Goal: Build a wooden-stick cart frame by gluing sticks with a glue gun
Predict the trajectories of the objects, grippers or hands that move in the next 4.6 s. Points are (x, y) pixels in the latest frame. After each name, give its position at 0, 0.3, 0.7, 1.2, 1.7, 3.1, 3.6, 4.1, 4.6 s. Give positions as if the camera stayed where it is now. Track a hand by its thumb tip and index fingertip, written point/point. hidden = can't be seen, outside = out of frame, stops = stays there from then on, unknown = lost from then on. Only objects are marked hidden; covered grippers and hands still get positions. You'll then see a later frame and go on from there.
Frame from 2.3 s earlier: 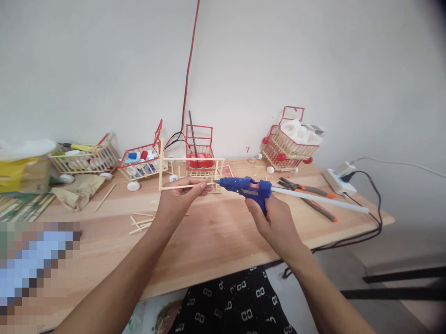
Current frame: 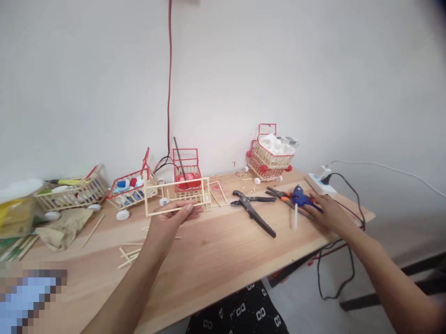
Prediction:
rectangular wooden-stick frame: (177, 196) (180, 197) (184, 198) (183, 199) (186, 201) (188, 201) (187, 200) (185, 200) (189, 201)
left hand: (193, 206)/(194, 204) (194, 207)/(196, 206) (197, 208)/(199, 208) (198, 208)/(199, 208) (199, 210)/(200, 210) (204, 212)/(202, 213) (203, 212)/(201, 212) (201, 212)/(200, 210) (205, 214)/(203, 212)
right hand: (304, 203)/(309, 197) (287, 189)/(284, 186) (216, 193)/(211, 192) (208, 199)/(205, 202) (207, 202)/(207, 207) (209, 206)/(211, 206) (211, 198)/(204, 202) (219, 189)/(212, 192) (210, 204)/(205, 204)

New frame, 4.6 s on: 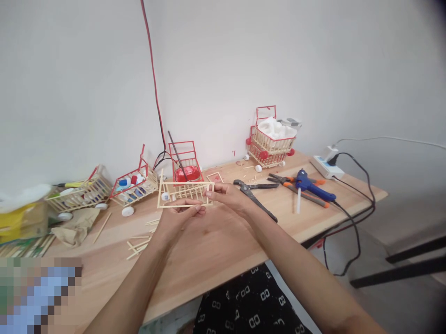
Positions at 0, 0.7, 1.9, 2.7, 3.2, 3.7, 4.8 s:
rectangular wooden-stick frame: (185, 194) (185, 194) (188, 192) (193, 190) (189, 197) (189, 197) (195, 180)
left hand: (202, 205)/(201, 203) (201, 204)/(200, 204) (210, 219)/(209, 224) (207, 192)/(210, 191) (198, 189)/(201, 189) (197, 192)/(198, 194) (206, 190)/(203, 191)
right hand: (206, 195)/(203, 195) (206, 194)/(202, 195) (209, 190)/(215, 196) (208, 192)/(216, 196) (205, 199)/(211, 203) (204, 199)/(211, 203) (213, 185)/(215, 189)

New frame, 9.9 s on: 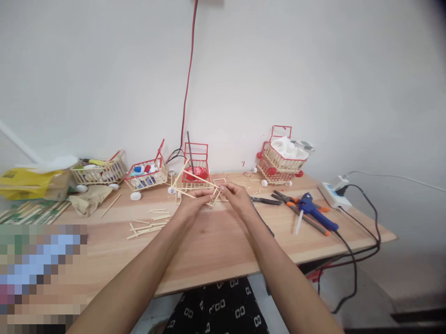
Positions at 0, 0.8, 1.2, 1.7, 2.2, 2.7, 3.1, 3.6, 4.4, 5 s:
left hand: (218, 196)/(216, 193) (214, 194)/(209, 199) (214, 195)/(209, 198) (213, 193)/(209, 196) (213, 193)/(209, 196) (212, 193)/(209, 196) (212, 194)/(209, 196) (212, 193)/(209, 196) (213, 193)/(210, 196) (213, 191)/(210, 192)

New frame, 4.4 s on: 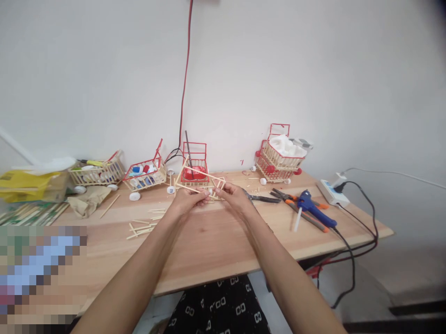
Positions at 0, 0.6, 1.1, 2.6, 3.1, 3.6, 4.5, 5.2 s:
rectangular wooden-stick frame: (200, 182) (198, 181) (203, 183) (133, 206) (152, 202) (142, 210) (179, 210) (180, 211)
left hand: (212, 192)/(209, 195) (212, 190)/(209, 191) (206, 193)/(203, 188) (108, 215)/(116, 209) (128, 208)/(135, 204) (117, 215)/(123, 212) (164, 207)/(166, 208) (164, 208)/(167, 208)
right hand: (215, 190)/(214, 191) (221, 183)/(217, 185) (223, 184)/(222, 190) (176, 222)/(176, 221) (191, 213)/(189, 212) (194, 209)/(192, 212) (196, 202)/(201, 210) (196, 203)/(203, 213)

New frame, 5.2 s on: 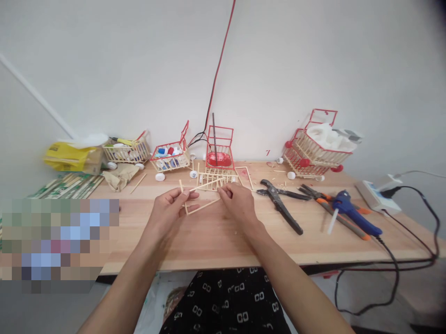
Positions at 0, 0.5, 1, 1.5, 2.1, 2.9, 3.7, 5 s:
blue hot glue gun: (348, 208) (348, 208) (348, 208) (348, 208) (348, 208) (351, 200) (351, 197) (292, 202)
rectangular wooden-stick frame: (205, 196) (205, 196) (207, 199) (216, 201) (225, 200) stops
short wooden stick: (220, 186) (221, 186) (232, 179) (239, 172) (236, 177) (232, 182) (239, 185) (242, 187)
left hand: (193, 190)/(194, 191) (194, 190)/(194, 191) (193, 191)/(195, 193) (200, 197)/(198, 193) (209, 191)/(208, 185) (232, 184)/(229, 186) (239, 188)/(240, 189) (240, 190)/(242, 190)
right hand: (221, 190)/(228, 200) (222, 189)/(227, 199) (238, 178)/(237, 184) (246, 174)/(243, 180) (235, 179)/(233, 184) (339, 196)/(347, 184) (340, 203)/(327, 203) (288, 215)/(282, 227)

